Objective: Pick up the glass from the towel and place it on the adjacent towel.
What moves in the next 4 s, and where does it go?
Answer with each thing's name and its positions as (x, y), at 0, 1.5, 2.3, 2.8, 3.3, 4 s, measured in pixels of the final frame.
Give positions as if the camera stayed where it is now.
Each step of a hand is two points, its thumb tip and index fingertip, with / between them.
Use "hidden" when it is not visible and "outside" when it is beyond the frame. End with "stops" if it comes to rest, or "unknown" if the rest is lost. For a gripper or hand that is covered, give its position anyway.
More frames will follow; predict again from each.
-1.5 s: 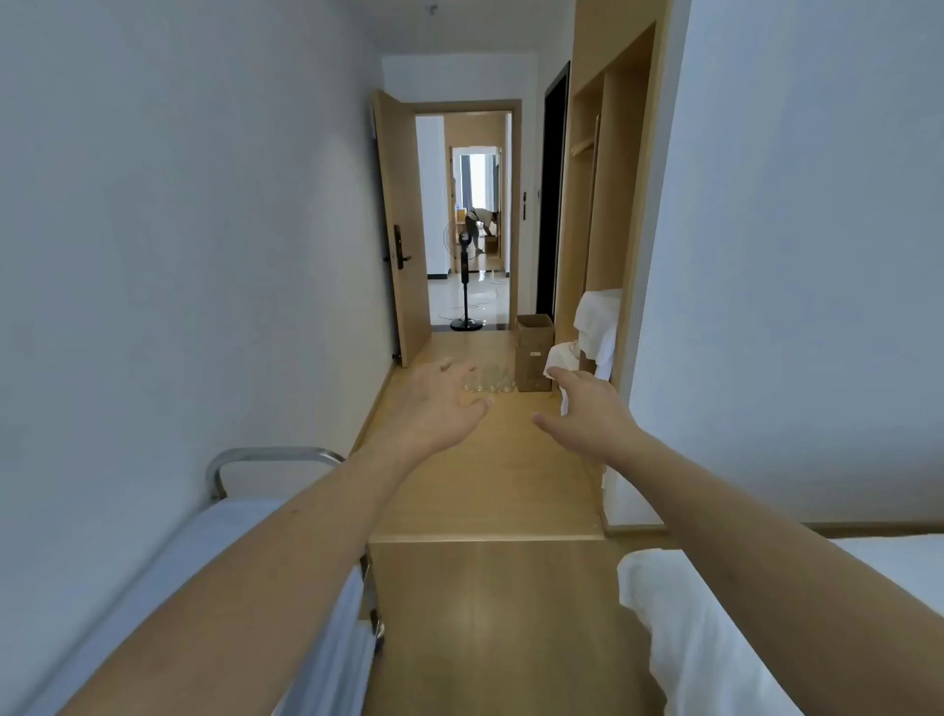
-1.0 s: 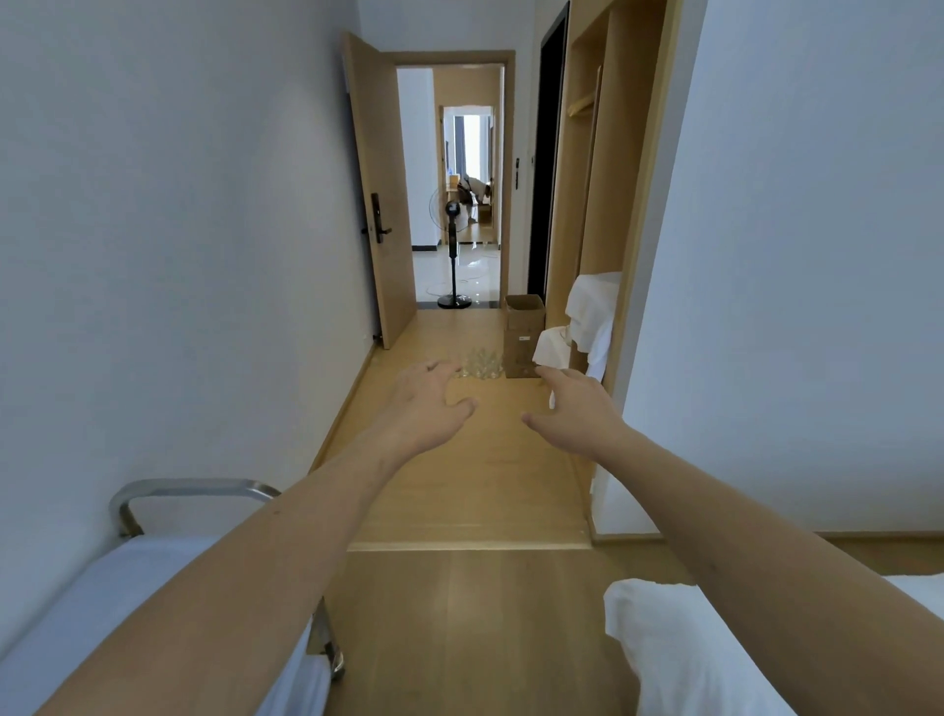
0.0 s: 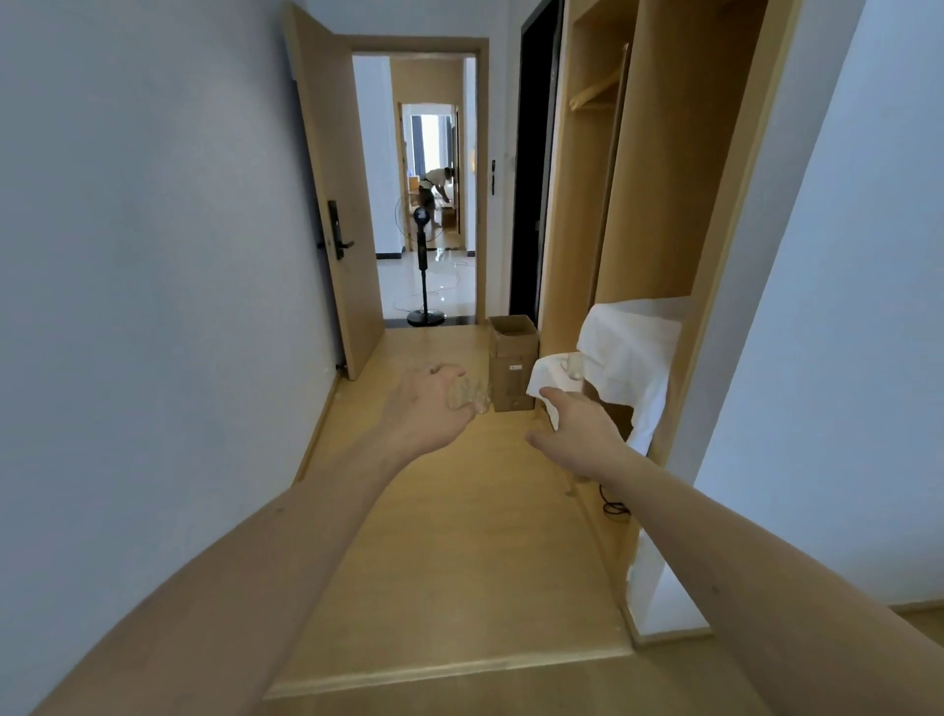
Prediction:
left hand: (478, 400)/(461, 367) (486, 275)/(479, 266) (498, 260)/(495, 253) (518, 256)/(516, 251) (538, 260)/(539, 256) (554, 304)/(559, 305)
right hand: (523, 430)/(541, 385) (503, 289)/(511, 276) (509, 270)/(517, 263) (528, 261)/(535, 254) (545, 269)/(559, 267) (559, 320)/(574, 326)

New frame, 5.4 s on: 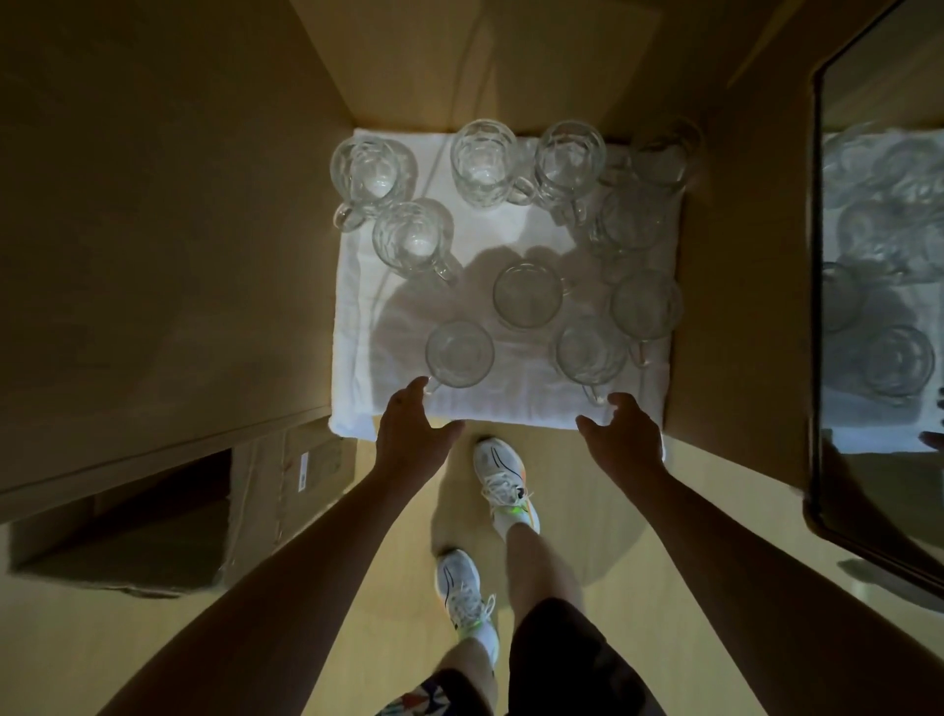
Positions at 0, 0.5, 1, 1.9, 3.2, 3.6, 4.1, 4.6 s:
clear glass mug: (459, 354) (459, 354) (462, 350) (408, 381) hidden hidden hidden hidden
clear glass mug: (590, 353) (590, 353) (583, 346) (587, 383) hidden hidden hidden hidden
left hand: (462, 418)/(423, 373) (463, 401)/(431, 373) (450, 389)/(446, 399) (414, 443)/(412, 445) unknown
right hand: (579, 417)/(609, 398) (572, 403)/(586, 401) (568, 391)/(573, 402) (582, 444)/(586, 455) unknown

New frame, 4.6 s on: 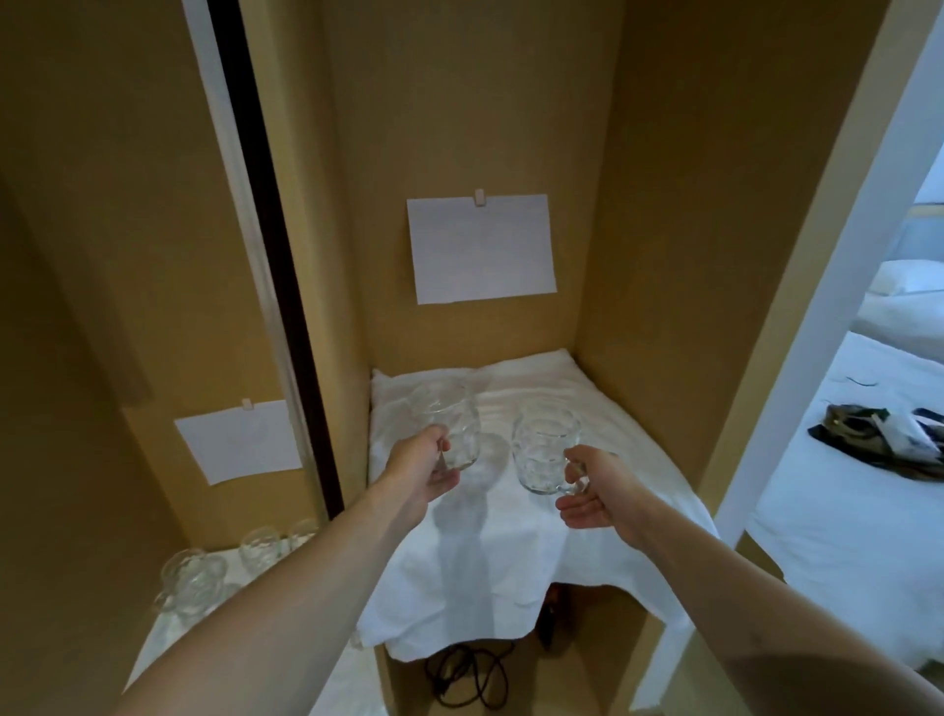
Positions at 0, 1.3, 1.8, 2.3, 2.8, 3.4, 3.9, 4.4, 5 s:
clear glass mug: (447, 425) (409, 370) (405, 366) (402, 373) (404, 374) (419, 364) (412, 376) stops
clear glass mug: (544, 446) (464, 365) (456, 362) (454, 366) (458, 370) (480, 356) (461, 369) (445, 373) (441, 372)
left hand: (445, 435)/(446, 452) (424, 374)/(427, 378) (423, 372)/(427, 375) (409, 378)/(404, 369) (432, 385)/(406, 369) (438, 376)/(404, 348) (421, 376)/(409, 350) (424, 386)/(407, 352) (421, 372)/(399, 343)
right hand: (569, 454)/(567, 483) (477, 368)/(480, 383) (467, 370)/(471, 381) (469, 384)/(462, 360) (464, 388)/(462, 369) (479, 368)/(479, 340) (466, 370)/(443, 347) (454, 376)/(428, 340) (447, 379)/(427, 338)

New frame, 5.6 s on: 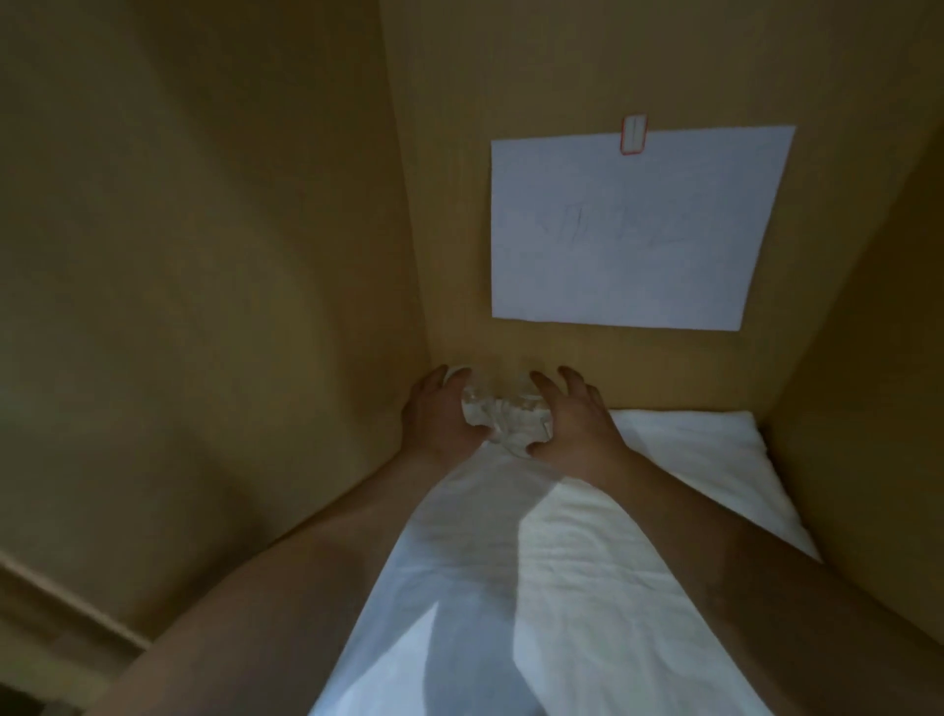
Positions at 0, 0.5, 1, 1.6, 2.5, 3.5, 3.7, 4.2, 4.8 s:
left hand: (497, 429)/(466, 369) (487, 537)/(467, 448) outside/(450, 577) outside outside outside (42, 687)/(60, 624) (139, 627)/(144, 582) (220, 605)/(209, 568)
right hand: (524, 446)/(534, 367) (528, 575)/(550, 464) outside/(581, 645) outside outside outside/(104, 714) outside/(178, 654) (192, 670)/(250, 620) (266, 654)/(315, 608)

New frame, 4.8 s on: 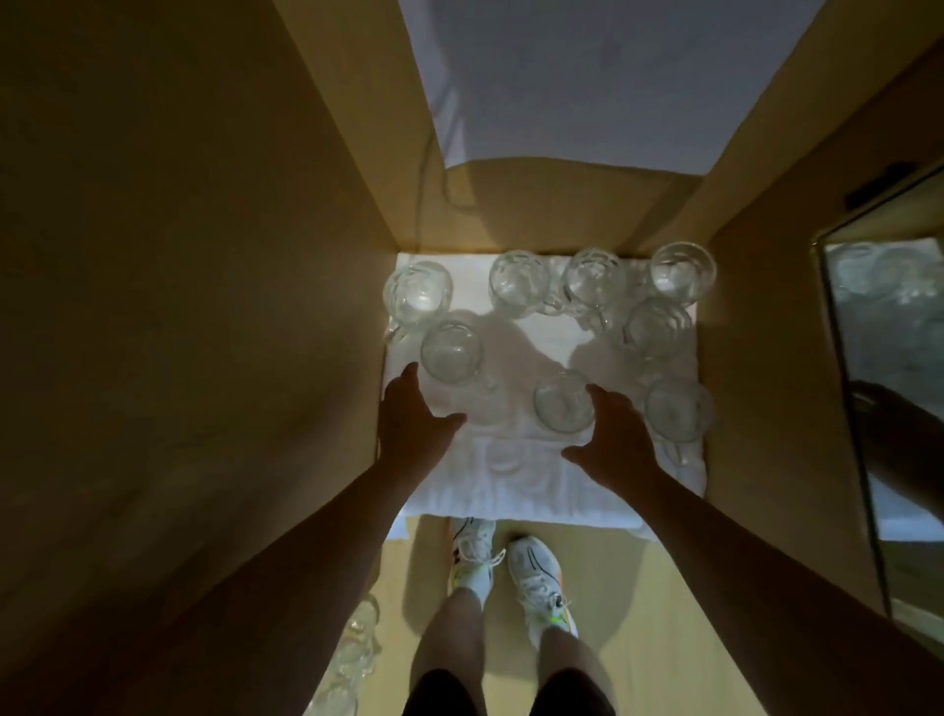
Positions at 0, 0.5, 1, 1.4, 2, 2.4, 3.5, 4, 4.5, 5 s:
clear glass mug: (451, 353) (451, 353) (454, 359) (457, 391) (429, 348) (352, 369) hidden hidden hidden hidden
clear glass mug: (563, 402) (563, 402) (553, 411) (559, 407) (596, 325) (691, 295) hidden hidden hidden hidden
left hand: (469, 410)/(408, 360) (484, 393)/(425, 340) (483, 390)/(431, 342) (487, 423)/(442, 379) (492, 409)/(394, 333) (448, 524)/(241, 385) unknown
right hand: (559, 452)/(591, 386) (542, 441)/(579, 367) (539, 446)/(583, 375) (536, 442)/(576, 394) (544, 384)/(612, 302) (588, 423)/(747, 252) unknown

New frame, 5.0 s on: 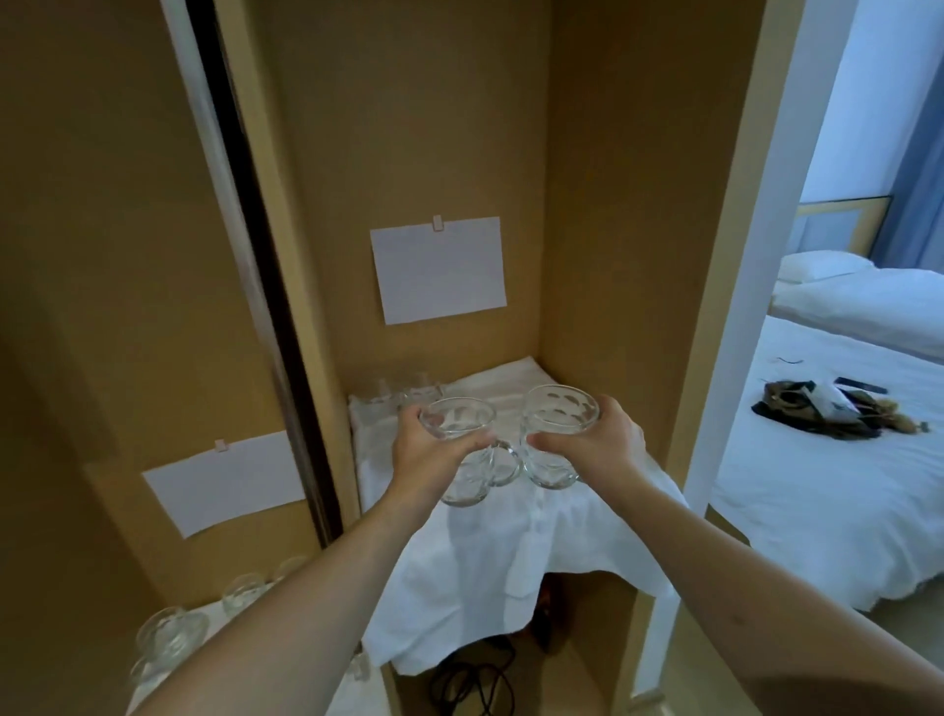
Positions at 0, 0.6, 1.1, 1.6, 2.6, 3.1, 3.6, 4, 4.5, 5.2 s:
clear glass mug: (460, 449) (461, 423) (468, 418) (471, 423) (462, 415) (460, 400) (471, 402) (507, 357) (516, 359) (494, 373)
clear glass mug: (558, 435) (538, 423) (525, 417) (516, 429) (480, 379) (455, 391) (460, 383) stops
left hand: (497, 434)/(438, 405) (488, 414)/(445, 403) (493, 419)/(449, 407) (489, 435)/(452, 408) (474, 409)/(450, 405) (468, 408)/(470, 376) (480, 393)/(457, 390) (519, 365)/(489, 337) (478, 374)/(469, 345) (469, 379)/(464, 351)
right hand: (530, 438)/(576, 406) (506, 409)/(549, 394) (505, 417)/(538, 393) (547, 422)/(532, 405) (479, 384)/(481, 345) (470, 379)/(440, 360) (486, 379)/(485, 385) (524, 349)/(496, 364) (501, 362)/(518, 331) (483, 385)/(484, 348)

